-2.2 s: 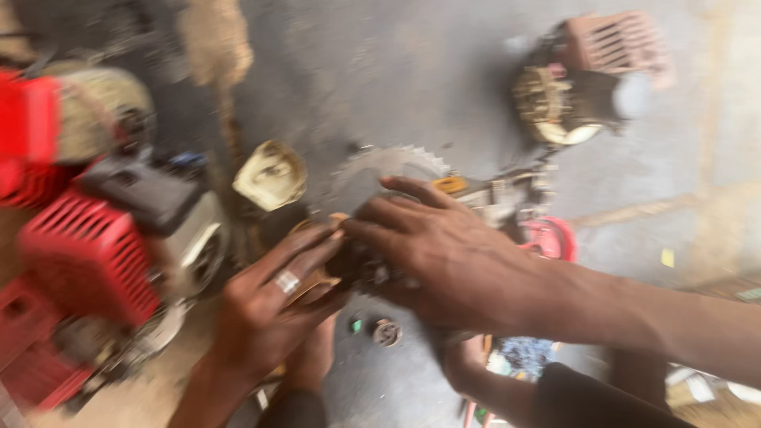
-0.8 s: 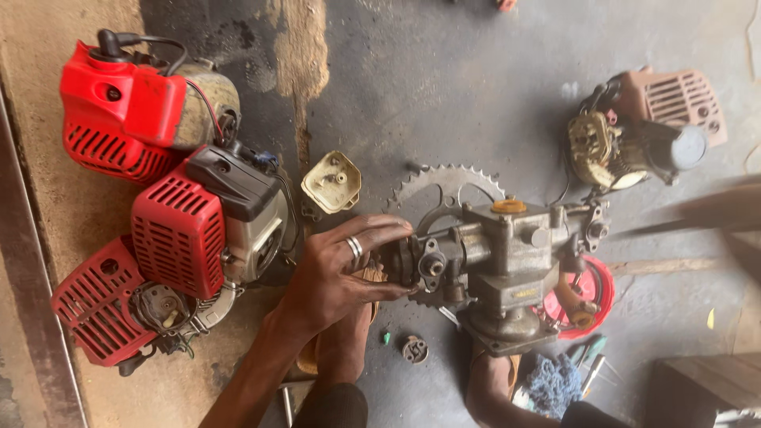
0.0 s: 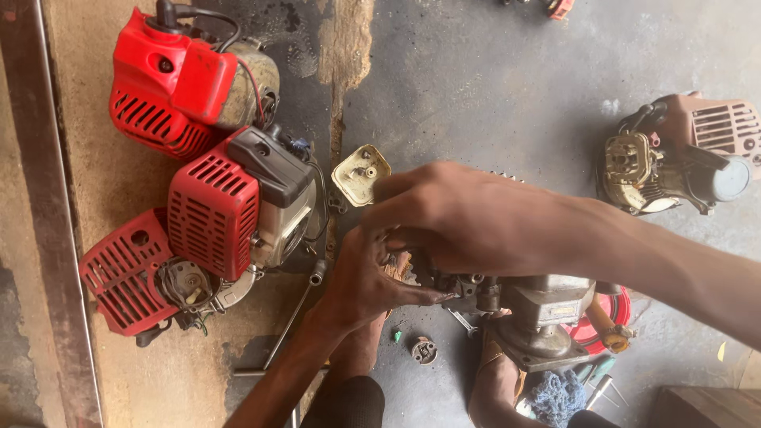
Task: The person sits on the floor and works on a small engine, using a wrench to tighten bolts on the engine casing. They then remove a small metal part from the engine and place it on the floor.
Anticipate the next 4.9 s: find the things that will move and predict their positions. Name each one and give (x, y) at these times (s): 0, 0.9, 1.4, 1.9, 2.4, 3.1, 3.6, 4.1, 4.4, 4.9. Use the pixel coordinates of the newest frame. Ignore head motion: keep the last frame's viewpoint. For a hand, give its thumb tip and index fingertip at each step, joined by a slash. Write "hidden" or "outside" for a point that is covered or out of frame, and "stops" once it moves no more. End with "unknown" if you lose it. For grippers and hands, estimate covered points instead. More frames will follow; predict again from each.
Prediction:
grey metal pump assembly: (533, 291) (536, 294) (524, 278) stops
small bolt with spring: hidden (384, 247) (416, 252) hidden hidden hidden hidden hidden hidden hidden
left hand: (443, 299)/(424, 216) (399, 265)/(386, 233) (432, 277)/(420, 249) (439, 303)/(432, 238) (440, 301)/(428, 233) (438, 302)/(431, 243) (438, 304)/(433, 244) (441, 312)/(429, 254) (446, 306)/(426, 242) (459, 309)/(431, 238)
right hand: (391, 244)/(365, 238) (387, 247)/(377, 233) (496, 310)/(489, 226) (484, 320)/(475, 227) (485, 320)/(479, 231) (490, 321)/(473, 240) (488, 320)/(472, 242) (488, 325)/(477, 244) (481, 331)/(465, 230) (486, 332)/(467, 235)

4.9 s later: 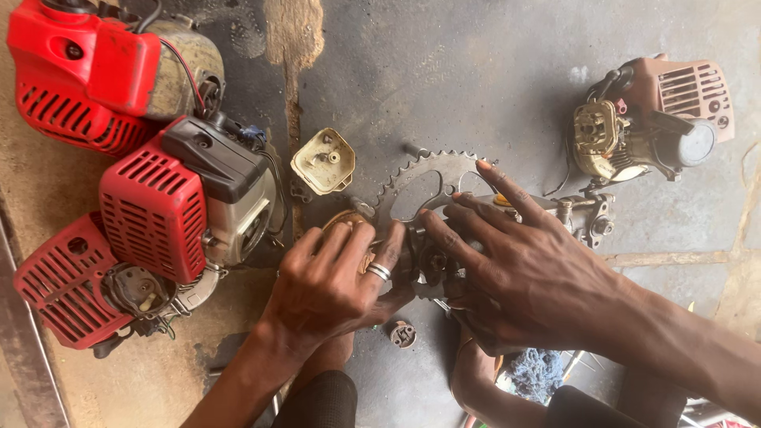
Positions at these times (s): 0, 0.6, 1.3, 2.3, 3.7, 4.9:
left hand: (422, 294)/(390, 223) (398, 282)/(385, 221) (416, 290)/(406, 224) (369, 249)/(380, 231) (376, 249)/(382, 231) (376, 248)/(380, 244)
right hand: (451, 315)/(427, 217) (443, 307)/(414, 216) (447, 306)/(418, 216) (455, 300)/(426, 183) (446, 300)/(419, 192) (447, 299)/(417, 189)

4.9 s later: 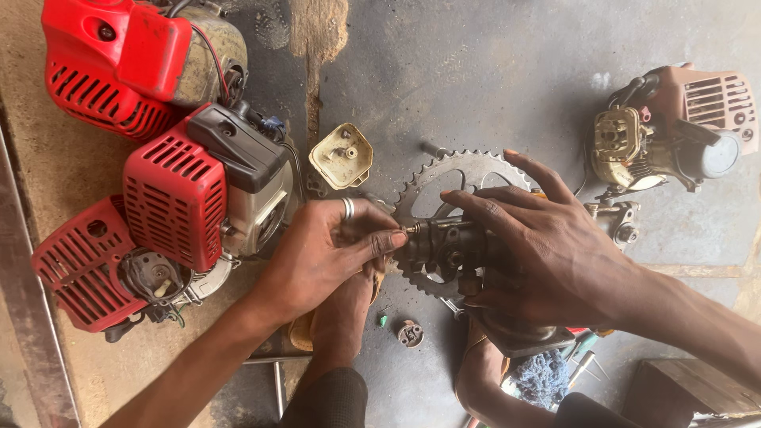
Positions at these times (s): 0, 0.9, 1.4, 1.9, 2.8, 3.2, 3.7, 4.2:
left hand: (396, 244)/(399, 240) (402, 237)/(405, 234) (375, 237)/(400, 228) (392, 239)/(406, 231) (399, 236)/(404, 232) (400, 230)/(413, 224) (399, 233)/(408, 223) (407, 223)/(417, 222)
right hand: (464, 299)/(441, 187) (472, 296)/(448, 191) (497, 228)/(478, 217) (488, 225)/(472, 208) stops

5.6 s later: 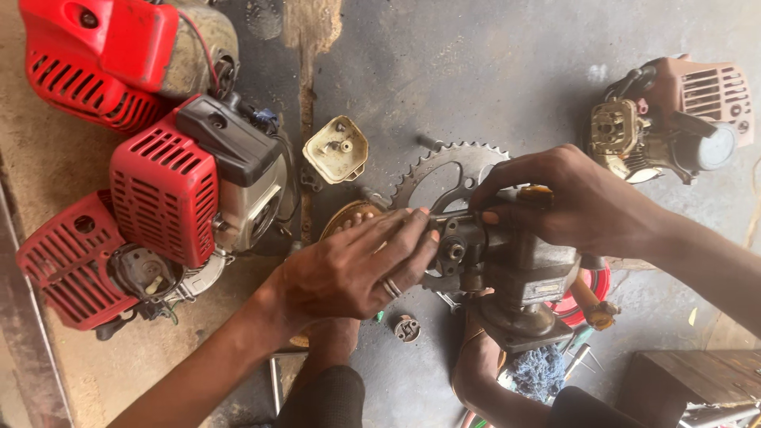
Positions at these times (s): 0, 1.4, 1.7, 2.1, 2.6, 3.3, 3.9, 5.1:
grey metal pump assembly: (514, 250) (520, 253) (526, 258) (524, 257) (522, 257) (535, 233) (533, 228) (509, 255)
left hand: (412, 250)/(433, 234) (403, 267)/(433, 260) (406, 265)/(416, 258) (421, 266)/(402, 241) (422, 259)/(403, 233) (418, 264)/(409, 230) (409, 263)/(393, 221) (425, 274)/(402, 260)
right hand: (486, 217)/(466, 202) (593, 276)/(603, 249) (574, 264)/(576, 243) (567, 257)/(589, 249) (671, 289)/(686, 262) (388, 279)/(330, 276) (372, 290)/(330, 296) (496, 287)/(477, 206)

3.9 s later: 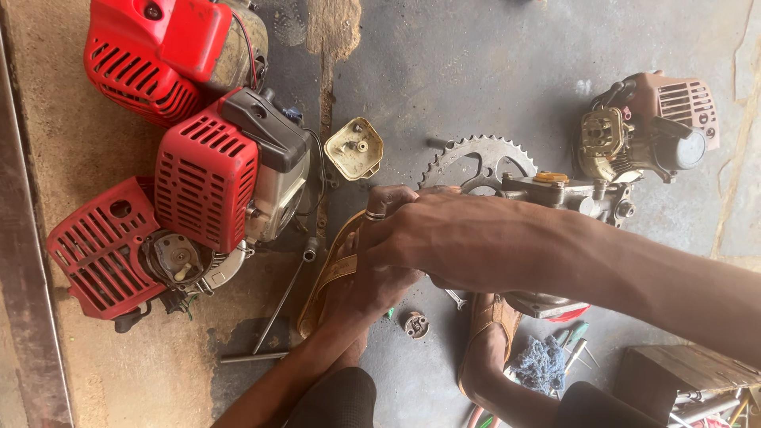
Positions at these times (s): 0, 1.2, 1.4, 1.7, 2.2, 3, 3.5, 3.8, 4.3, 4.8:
grey metal pump assembly: (549, 208) (528, 234) (531, 237) (525, 237) (520, 240) (525, 242) stops
small bolt with spring: hidden (426, 248) (419, 249) (410, 252) (396, 258) (412, 247) stops
left hand: (434, 246)/(419, 206) (451, 254)/(431, 240) (442, 256)/(426, 248) (429, 260)/(416, 251) (385, 260)/(393, 254) (393, 261)/(405, 246) (399, 260)/(402, 246) (394, 259)/(407, 249) (391, 264)/(405, 252) (406, 258)/(400, 255)
right hand: (406, 266)/(366, 273) (517, 263)/(499, 190) (504, 292)/(492, 204) (504, 250)/(477, 193) (486, 245)/(464, 198) (485, 237)/(465, 206) (490, 231)/(470, 203) (491, 235)/(463, 203) (507, 223)/(465, 204) (505, 223)/(463, 202)

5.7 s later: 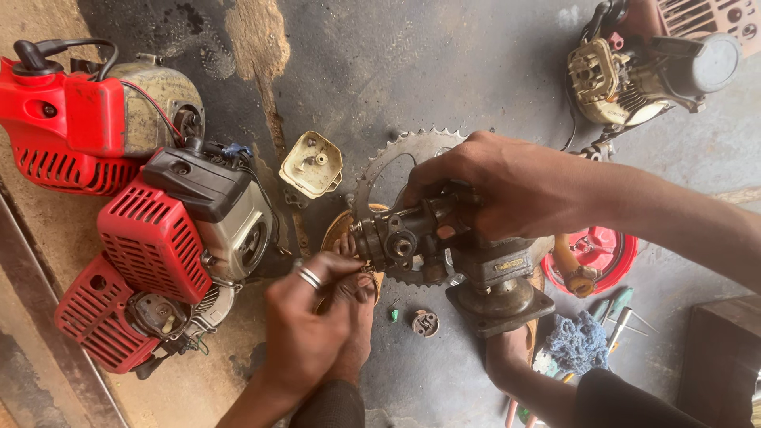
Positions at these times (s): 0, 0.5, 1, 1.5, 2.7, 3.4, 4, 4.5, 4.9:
left hand: (356, 279)/(359, 269) (360, 274)/(360, 268) (361, 271)/(367, 276) (361, 273)/(370, 280) (359, 272)/(367, 271) (360, 272)/(373, 275) (359, 267)/(375, 278) (363, 273)/(363, 259) (363, 273)/(373, 286)

